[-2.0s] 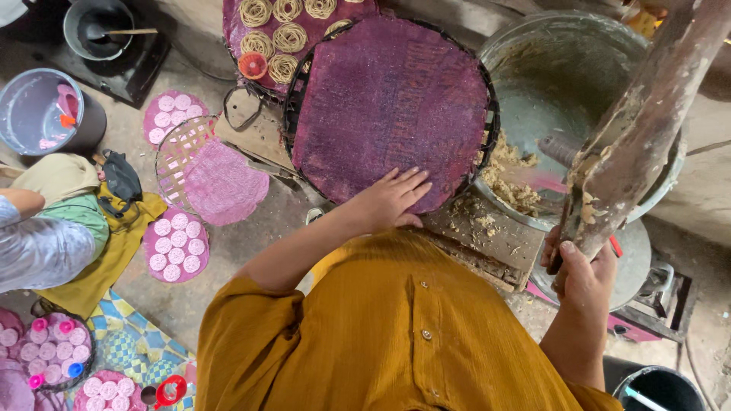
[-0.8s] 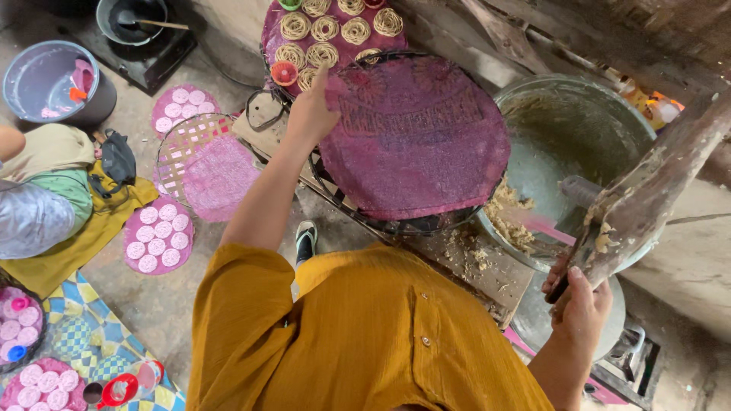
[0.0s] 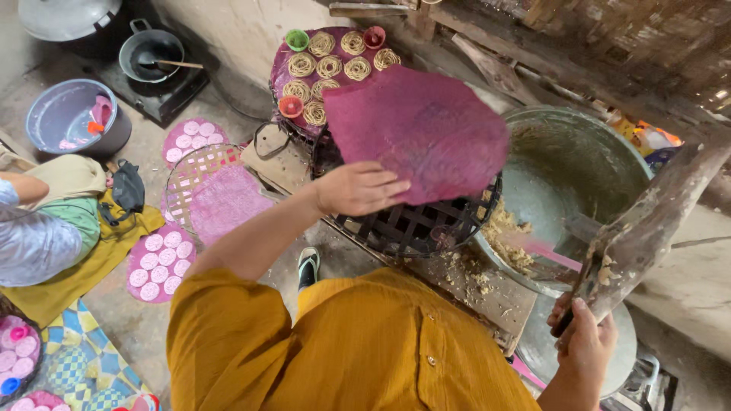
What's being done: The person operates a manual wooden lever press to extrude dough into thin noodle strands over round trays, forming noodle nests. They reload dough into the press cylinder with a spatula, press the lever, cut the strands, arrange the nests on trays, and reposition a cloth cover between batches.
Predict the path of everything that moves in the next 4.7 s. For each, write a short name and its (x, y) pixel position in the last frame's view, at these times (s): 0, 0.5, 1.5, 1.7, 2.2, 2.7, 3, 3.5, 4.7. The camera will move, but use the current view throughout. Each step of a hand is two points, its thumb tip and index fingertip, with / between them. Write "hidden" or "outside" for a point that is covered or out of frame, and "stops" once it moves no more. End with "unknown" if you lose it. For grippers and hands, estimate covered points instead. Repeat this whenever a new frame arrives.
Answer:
dark purple round mesh cloth: (417, 131) (410, 162) (404, 167) stops
wooden press handle with metal cylinder: (603, 242) (583, 233) (457, 212) (446, 208) (443, 211) (439, 208) (420, 221) (438, 244) (471, 200)
wooden press handle with plunger: (642, 228) (622, 219) (477, 189) (469, 196) (460, 196) (461, 196) (438, 212) (455, 227) (497, 192)
left hand: (387, 198)/(405, 193) (370, 240)/(388, 217) (370, 82)/(434, 78) (360, 72)/(421, 55) (353, 93)/(404, 76) (342, 80)/(400, 61) (318, 88)/(381, 78) (411, 135)/(459, 171) (427, 212)/(434, 161)
right hand: (580, 302)/(575, 295) (571, 293)/(566, 288) (537, 249)/(489, 253) (523, 229)/(491, 253) (512, 229)/(506, 261) (519, 244)/(513, 246) (496, 258)/(491, 262) (506, 280)/(500, 281) (523, 260)/(507, 265)

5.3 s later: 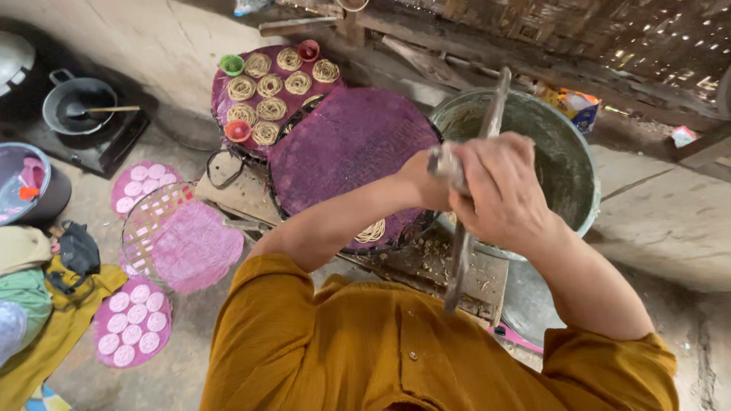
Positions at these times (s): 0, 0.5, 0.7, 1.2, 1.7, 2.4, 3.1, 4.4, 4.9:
wooden press handle with metal cylinder: (471, 200) (448, 169) (434, 165) (345, 103) (397, 110) (413, 132) (410, 164) (477, 139) (476, 152)
wooden press handle with plunger: (455, 169) (591, 217) (611, 204) (468, 154) (521, 143) (518, 140) (446, 220) (477, 199) (487, 194)
wooden-handled dough spatula: (508, 230) (508, 230) (508, 230) (529, 221) (541, 217) (555, 202) (572, 184) (634, 110) (608, 113)
left hand: (455, 196)/(460, 180) (438, 180)/(443, 161) (434, 178)/(450, 144) (394, 131)/(392, 108) (444, 133)/(447, 103) (453, 149)/(449, 120) (424, 180)/(427, 156) (468, 150)/(463, 138) (474, 166)/(477, 141)
right hand: (460, 181)/(473, 150) (616, 179)/(665, 151) (705, 215)/(730, 218) (478, 216)/(494, 202) (525, 218)/(524, 215) (469, 216)/(469, 209) (578, 208)/(562, 207) (643, 142)/(651, 120) (615, 135)/(622, 133)

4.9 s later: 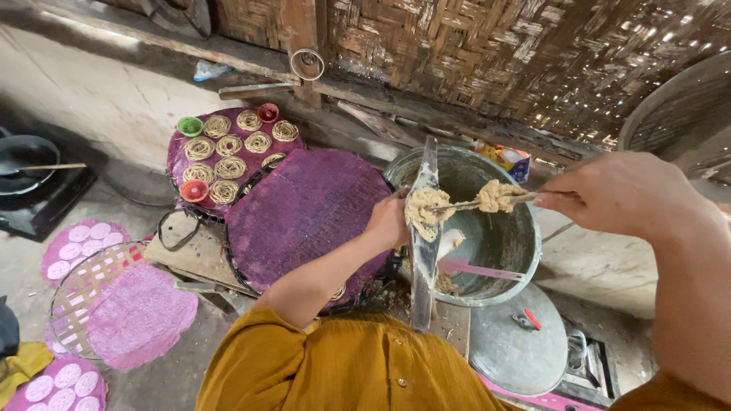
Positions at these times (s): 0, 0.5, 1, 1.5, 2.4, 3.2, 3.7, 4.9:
wooden press handle with metal cylinder: (426, 211) (417, 211) (442, 212) (428, 204) (406, 201) (429, 225) (447, 214) (417, 191)
wooden press handle with plunger: (440, 251) (428, 263) (435, 261) (438, 266) (424, 267) (435, 272) (438, 268) (430, 261)
wooden-handled dough spatula: (525, 196) (493, 206) (503, 185) (524, 171) (513, 215) (500, 226) (466, 205) (491, 224)
left hand: (426, 225)/(426, 201) (413, 221)/(409, 204) (436, 226)/(432, 205) (423, 215)/(417, 204) (413, 211)/(408, 200) (424, 235)/(423, 216) (433, 217)/(432, 198) (418, 203)/(412, 193)
right hand: (540, 203)/(547, 199) (486, 210)/(475, 198) (479, 209)/(482, 200) (541, 169)/(549, 165) (530, 223)/(534, 205) (466, 234)/(460, 220) (486, 236)/(490, 227) (500, 244)/(509, 234)

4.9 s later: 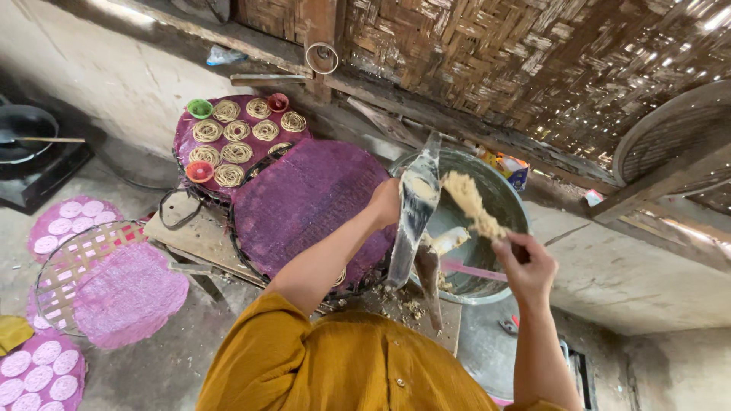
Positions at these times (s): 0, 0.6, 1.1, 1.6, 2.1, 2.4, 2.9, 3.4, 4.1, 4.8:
wooden press handle with metal cylinder: (419, 190) (361, 152) (337, 139) (358, 159) (307, 160) (261, 162) (356, 235) (329, 219) (313, 232) (324, 234)
wooden press handle with plunger: (427, 258) (420, 239) (409, 212) (426, 191) (378, 164) (390, 189) (451, 188) (368, 186) (373, 197) (350, 209)
wooden-handled dough spatula: (489, 226) (487, 226) (463, 255) (463, 242) (470, 269) hidden hidden hidden hidden hidden
left hand: (419, 201)/(414, 191) (381, 184)/(390, 169) (357, 160)/(364, 145) (391, 172)/(392, 152) (346, 162)/(338, 133) (324, 175)/(315, 148) (366, 246)/(362, 194) (325, 232)/(326, 216) (248, 172)/(262, 99) (201, 148)/(247, 122)
right hand: (496, 245)/(505, 237) (497, 239)/(502, 231) (474, 268)/(477, 260) (476, 266)/(477, 263) (475, 270)/(479, 267) (443, 256)/(431, 247) (489, 200)/(417, 184) (375, 248)/(385, 191) (404, 241)/(355, 236) (394, 235)/(382, 240)

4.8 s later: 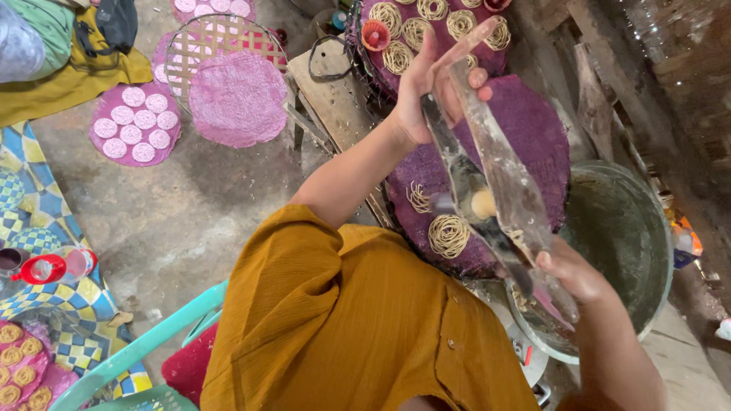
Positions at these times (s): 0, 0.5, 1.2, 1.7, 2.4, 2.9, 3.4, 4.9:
wooden press handle with metal cylinder: (468, 200) (469, 203) (452, 191) (461, 149) (444, 147) (434, 150) (479, 150) (501, 250)
wooden press handle with plunger: (516, 196) (517, 200) (489, 189) (502, 141) (477, 142) (465, 149) (514, 150) (520, 253)
left hand: (420, 25)/(488, 20) (411, 18)/(485, 20) (415, 23)/(480, 23) outside outside outside outside (516, 71)/(577, 90)
right hand: (539, 254)/(504, 233) (535, 281)/(515, 251) (500, 256)/(492, 228) (531, 193)/(491, 199) (508, 195)/(491, 200) (487, 203)/(477, 205) (538, 220)/(508, 211) (523, 308)/(519, 291)

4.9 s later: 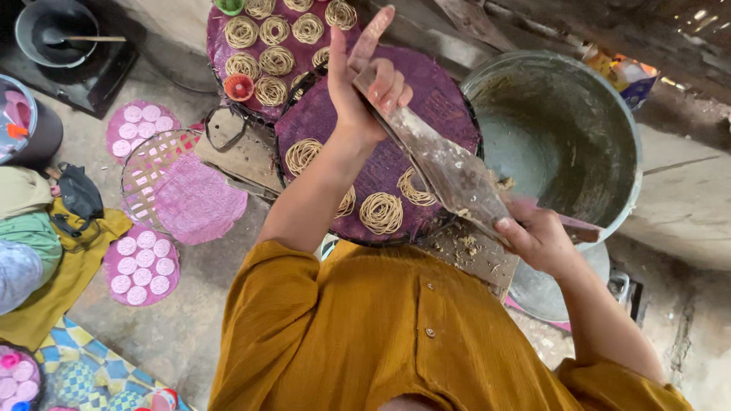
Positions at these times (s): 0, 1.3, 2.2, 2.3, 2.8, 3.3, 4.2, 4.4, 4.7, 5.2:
wooden press handle with metal cylinder: (440, 185) (538, 197) (461, 114) (461, 119) (447, 130) (457, 142) (522, 163) (523, 153) (504, 119) (529, 157)
wooden press handle with plunger: (457, 177) (582, 129) (579, 162) (583, 165) (558, 161) (563, 183) (479, 208) (485, 205) (497, 192) (505, 205)
wooden-handled dough spatula: hidden hidden (568, 224) (545, 238) (541, 235) (568, 222) (673, 171) (650, 190) (722, 157) (617, 168)
left hand: (333, 35)/(390, 15) (530, 180)/(526, 167) (507, 141)/(512, 117) (498, 148)/(507, 118) (487, 161)/(496, 117) (490, 178)/(507, 134) (511, 182)/(522, 152) (513, 174)/(513, 149) (494, 146)/(492, 131) (522, 173)/(530, 146)
right hand: (501, 221)/(495, 207) (560, 165)/(600, 131) (517, 211)/(524, 198) (515, 224)/(517, 218) (505, 217)/(505, 202) (488, 205)/(489, 191) (665, 189)/(668, 159) (617, 198)/(604, 164) outside (627, 174)/(646, 175)

